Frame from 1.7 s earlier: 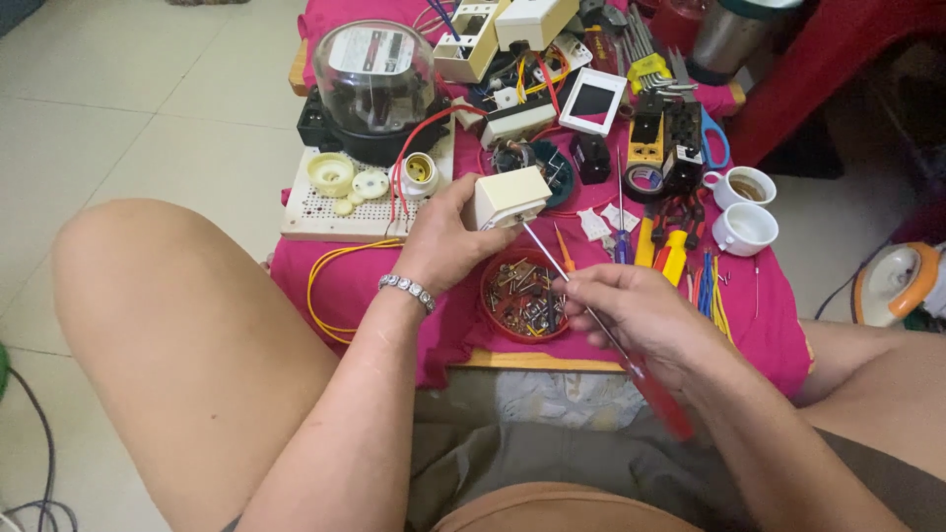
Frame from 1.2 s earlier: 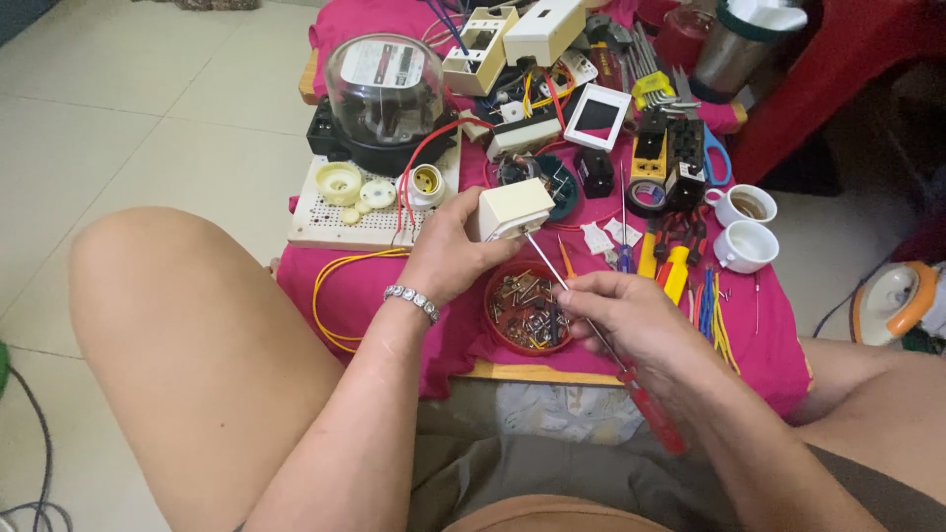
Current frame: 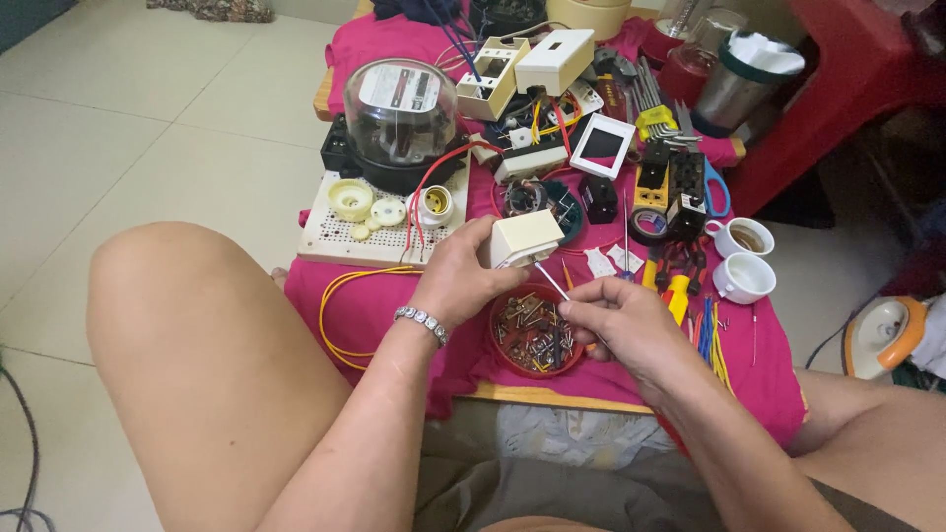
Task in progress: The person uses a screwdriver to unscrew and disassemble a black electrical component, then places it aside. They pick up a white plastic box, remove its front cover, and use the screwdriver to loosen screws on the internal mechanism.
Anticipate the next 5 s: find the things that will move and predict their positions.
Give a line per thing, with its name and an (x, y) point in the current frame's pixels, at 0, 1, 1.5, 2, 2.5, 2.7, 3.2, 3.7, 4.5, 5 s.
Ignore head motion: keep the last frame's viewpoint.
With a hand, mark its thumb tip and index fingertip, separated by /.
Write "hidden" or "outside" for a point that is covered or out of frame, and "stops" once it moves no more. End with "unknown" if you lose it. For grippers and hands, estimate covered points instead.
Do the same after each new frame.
cream-white plastic switch box: (526, 238) (530, 245) (530, 247) (534, 250) stops
long red-handled screwdriver: (612, 359) (599, 349) (598, 342) (599, 347) (602, 349) (602, 350) (623, 379) (600, 385) stops
left hand: (526, 277)/(512, 239) (528, 286)/(517, 242) (528, 287)/(514, 244) (533, 292)/(520, 245) (533, 294)/(523, 247) (534, 295)/(524, 247) (527, 288)/(521, 240) (536, 297)/(530, 243) stops
right hand: (565, 308)/(568, 302) (564, 285)/(547, 298) (556, 290)/(548, 291) (552, 295)/(551, 287) (556, 283)/(545, 286) (556, 284)/(545, 287) (558, 283)/(549, 289) (548, 287)/(553, 293) (557, 285)/(556, 298) (558, 278)/(559, 295)

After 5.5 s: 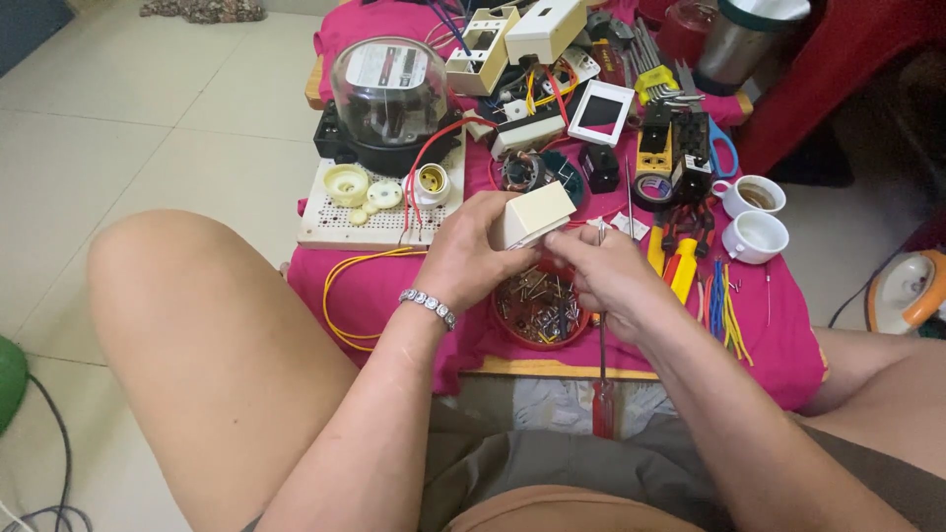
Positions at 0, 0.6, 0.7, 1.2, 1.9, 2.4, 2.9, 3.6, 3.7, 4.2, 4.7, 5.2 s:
cream-white plastic switch box: (535, 216) (491, 210) (490, 207) (477, 211) (484, 201) (459, 177) (467, 178) (478, 180) (478, 177) (481, 165) (492, 173) (489, 168)
long red-handled screwdriver: (602, 340) (608, 357) (611, 366) (618, 386) (595, 349) (611, 330) (599, 329) (609, 331) (610, 330) (598, 348) (597, 342) (600, 337)
left hand: (530, 258)/(525, 203) (505, 202)/(464, 168) (494, 184)/(459, 172) (443, 183)/(476, 189) (515, 210)/(479, 195) (499, 194)/(447, 182) (504, 196)/(471, 187) (506, 220)/(482, 194) (505, 217)/(482, 195) (509, 209)/(478, 177) (513, 216)/(480, 184) (513, 216)/(480, 180)
right hand: (549, 242)/(555, 254) (553, 235)/(547, 261) (565, 254)/(557, 279) (585, 347)/(575, 359) (592, 382)/(568, 345) (605, 360)/(606, 294) (610, 352)/(599, 309) (626, 325)/(590, 309) (632, 324)/(608, 315) (625, 345)/(583, 330) (615, 348)/(578, 325) (612, 344)/(574, 323)

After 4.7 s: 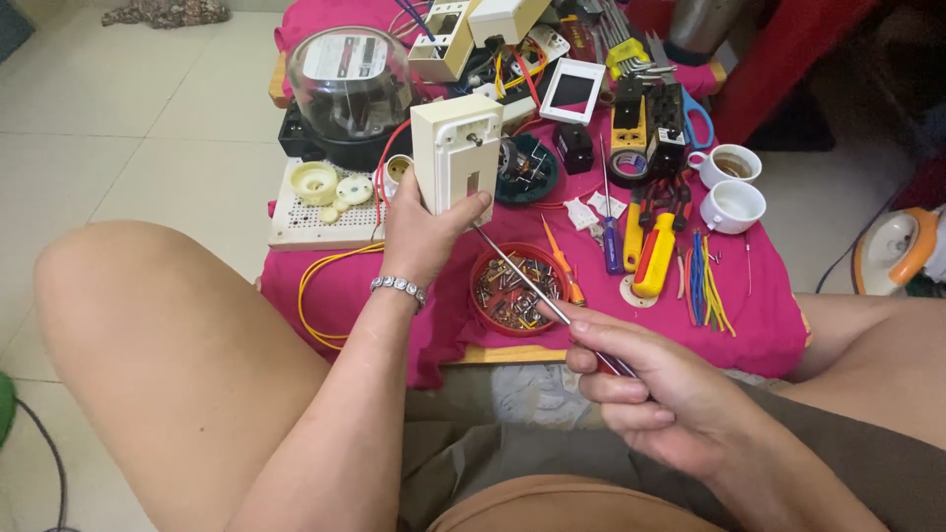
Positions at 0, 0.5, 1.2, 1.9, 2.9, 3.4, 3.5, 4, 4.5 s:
cream-white plastic switch box: (457, 160) (453, 155) (476, 170) (462, 164) (458, 164) (456, 164) (452, 163) (460, 164) (463, 162)
long red-handled screwdriver: (569, 322) (572, 317) (580, 325) (570, 308) (574, 311) (578, 309) (582, 302) (584, 303) (581, 311)
left hand: (480, 203)/(446, 172) (480, 202)/(446, 169) (489, 218)/(451, 184) (475, 212)/(437, 179) (486, 206)/(434, 188) stops
right hand: (586, 327)/(550, 307) (582, 324)/(548, 306) (581, 344)/(562, 301) (585, 339)/(561, 295) (597, 302)/(572, 303) (596, 311)/(579, 295) (590, 319)/(588, 286) (589, 318)/(587, 286) (595, 309)/(578, 309)

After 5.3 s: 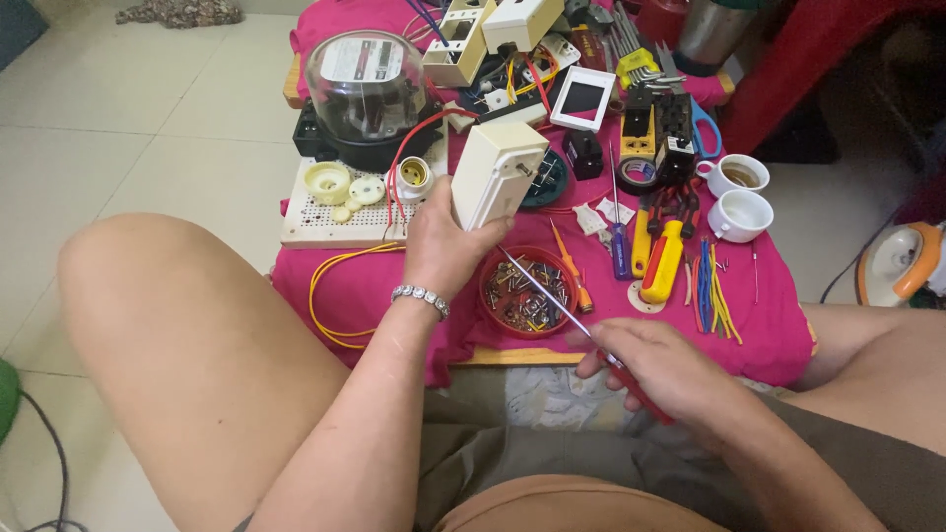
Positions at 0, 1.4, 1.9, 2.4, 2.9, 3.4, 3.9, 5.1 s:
cream-white plastic switch box: (497, 174) (549, 212) (556, 223) (555, 222) (560, 223) stops
long red-handled screwdriver: (587, 335) (596, 392) (602, 400) (600, 400) (607, 407) stops
left hand: (512, 219)/(472, 196) (544, 266)/(510, 232) (559, 275)/(519, 239) (558, 273)/(519, 237) (564, 278)/(524, 241) stops
right hand: (598, 327)/(577, 341) (577, 368)/(565, 378) (566, 332)/(550, 343) (544, 316)/(544, 318) (546, 297)/(542, 307) stops

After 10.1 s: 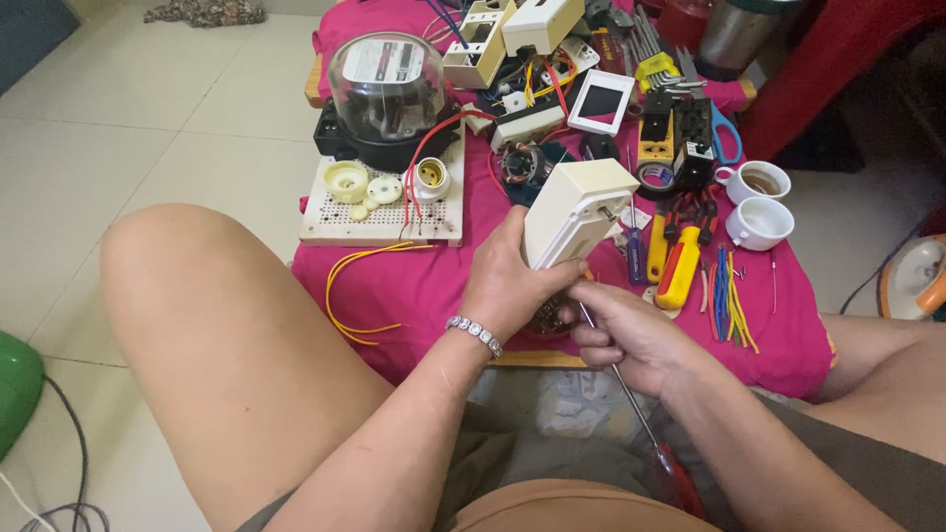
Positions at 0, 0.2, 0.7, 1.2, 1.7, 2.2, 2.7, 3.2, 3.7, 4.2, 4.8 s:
right hand: (565, 288)/(571, 296) (572, 292)/(573, 301) (572, 297)/(574, 300) (574, 296)/(580, 301) (579, 291)/(591, 294) (581, 281)/(589, 292) (581, 286)/(591, 286) (582, 278)/(586, 288) (583, 273)/(584, 286) (588, 264)/(580, 276) (592, 274)/(586, 280)

